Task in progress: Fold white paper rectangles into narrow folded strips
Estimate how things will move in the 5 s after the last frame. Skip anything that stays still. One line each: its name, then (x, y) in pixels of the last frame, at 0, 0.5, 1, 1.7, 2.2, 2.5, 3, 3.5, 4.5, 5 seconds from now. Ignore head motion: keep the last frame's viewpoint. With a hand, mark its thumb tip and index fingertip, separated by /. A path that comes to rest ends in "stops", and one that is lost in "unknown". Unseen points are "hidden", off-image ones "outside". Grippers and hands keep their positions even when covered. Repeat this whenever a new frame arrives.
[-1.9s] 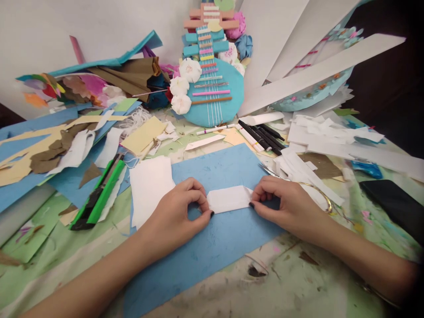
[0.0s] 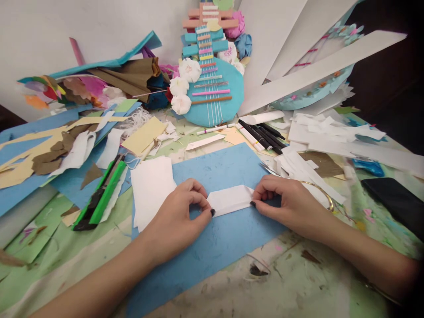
left hand: (211, 209)/(210, 218) (211, 208)/(209, 217) (211, 210)/(210, 217) (207, 210)/(216, 212) (215, 229)/(224, 218) (217, 235)/(229, 214) (215, 236)/(226, 216) (211, 237)/(217, 219) (213, 244)/(216, 227) (222, 246)/(220, 229)
right hand: (259, 201)/(258, 205) (260, 202)/(258, 205) (260, 202)/(258, 206) (260, 200)/(249, 207) (258, 218)/(248, 217) (256, 227)/(236, 211) (264, 221)/(250, 214) (277, 213)/(254, 208) (265, 216)/(251, 214) (262, 215)/(253, 216)

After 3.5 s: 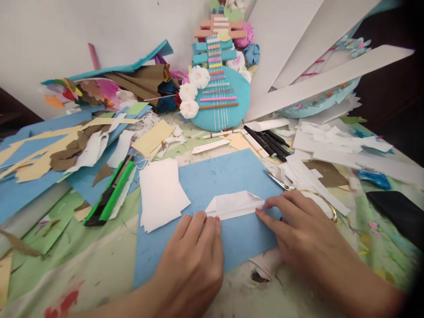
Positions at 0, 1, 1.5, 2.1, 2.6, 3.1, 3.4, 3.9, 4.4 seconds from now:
folded white paper piece: (235, 205) (230, 210) (231, 207) (232, 208) (235, 209) (245, 207) (236, 208) (240, 204) (240, 204)
left hand: (214, 240)/(220, 223) (215, 248)/(219, 231) (224, 250)/(223, 233) (214, 248)/(221, 229) (218, 247)/(219, 235) (258, 254)/(254, 217) (232, 251)/(225, 221) (210, 197)/(216, 199) (268, 205)/(263, 198)
right hand: (279, 221)/(257, 214) (268, 223)/(254, 220) (265, 222)/(256, 222) (261, 227)/(247, 218) (261, 220)/(254, 220) (262, 221)/(251, 217) (260, 221)/(251, 218) (267, 223)/(253, 219) (310, 205)/(294, 206)

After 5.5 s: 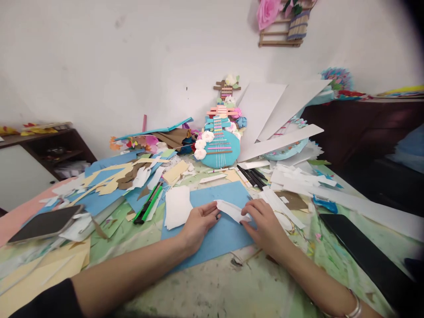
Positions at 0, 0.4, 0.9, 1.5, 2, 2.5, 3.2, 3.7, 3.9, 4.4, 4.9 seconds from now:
left hand: (220, 220)/(220, 203) (217, 220)/(216, 203) (209, 216)/(212, 217) (209, 212)/(209, 211) (208, 210)/(210, 212) (210, 212)/(214, 209) (212, 214)/(217, 211) (213, 213)/(217, 215) (212, 212)/(216, 214) (210, 213)/(213, 212) (211, 210)/(211, 214)
right hand: (245, 219)/(242, 217) (242, 219)/(241, 218) (243, 211)/(236, 212) (243, 211)/(237, 210) (239, 214)/(236, 208) (243, 210)/(236, 212) (243, 211)/(238, 211) (243, 211)/(239, 213) stops

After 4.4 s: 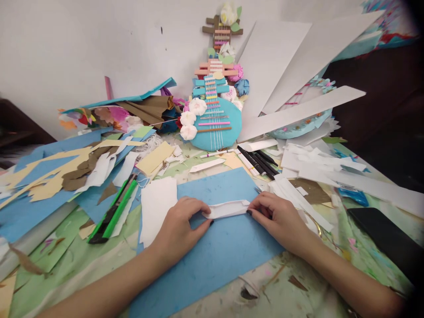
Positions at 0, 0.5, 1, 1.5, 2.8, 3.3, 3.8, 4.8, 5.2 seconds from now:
left hand: (206, 218)/(211, 217) (208, 213)/(208, 218) (209, 214)/(209, 218) (208, 215)/(209, 219) (207, 222)/(219, 220) (212, 234)/(224, 218) (219, 232)/(221, 219) (216, 221)/(220, 222) (215, 218)/(220, 217)
right hand: (253, 211)/(251, 215) (253, 210)/(251, 213) (252, 211)/(249, 214) (252, 210)/(251, 214) (252, 212)/(241, 218) (247, 233)/(231, 214) (254, 225)/(241, 213) (250, 213)/(248, 218) (249, 213)/(252, 217)

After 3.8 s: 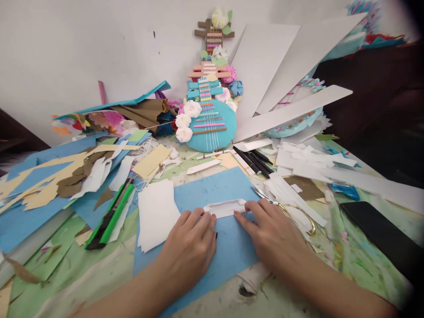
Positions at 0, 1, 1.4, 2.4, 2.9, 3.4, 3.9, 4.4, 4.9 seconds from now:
left hand: (216, 232)/(218, 219) (213, 222)/(217, 222) (211, 219)/(217, 218) (210, 225)/(223, 218) (215, 221)/(224, 214) (210, 216)/(220, 214) (205, 208)/(208, 210) (204, 211)/(208, 210) (207, 211)/(212, 211)
right hand: (250, 223)/(238, 213) (246, 212)/(245, 217) (245, 212)/(248, 216) (245, 209)/(248, 214) (250, 210)/(245, 214) (242, 215)/(234, 216) (244, 209)/(246, 212) (244, 210)/(240, 209) (245, 211)/(236, 212)

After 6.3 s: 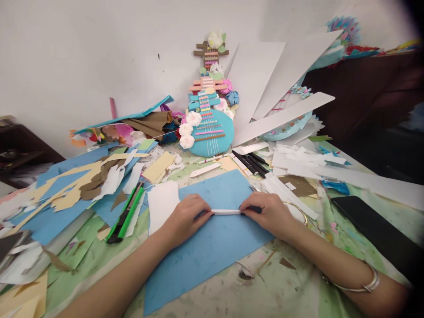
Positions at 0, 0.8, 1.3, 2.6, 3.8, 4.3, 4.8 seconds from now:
folded white paper piece: (226, 212) (228, 221) (227, 224) (228, 214) (228, 215) (227, 210) (222, 210)
left hand: (210, 211)/(212, 213) (220, 219)/(227, 218) (228, 225)/(232, 224) (221, 217)/(224, 218) (220, 215)/(225, 224) (216, 212)/(209, 213) (219, 223)/(215, 205)
right hand: (246, 209)/(240, 212) (235, 220)/(230, 221) (233, 223)/(230, 228) (242, 212)/(235, 214) (240, 213)/(234, 216) (246, 208)/(243, 213) (241, 209)/(239, 210)

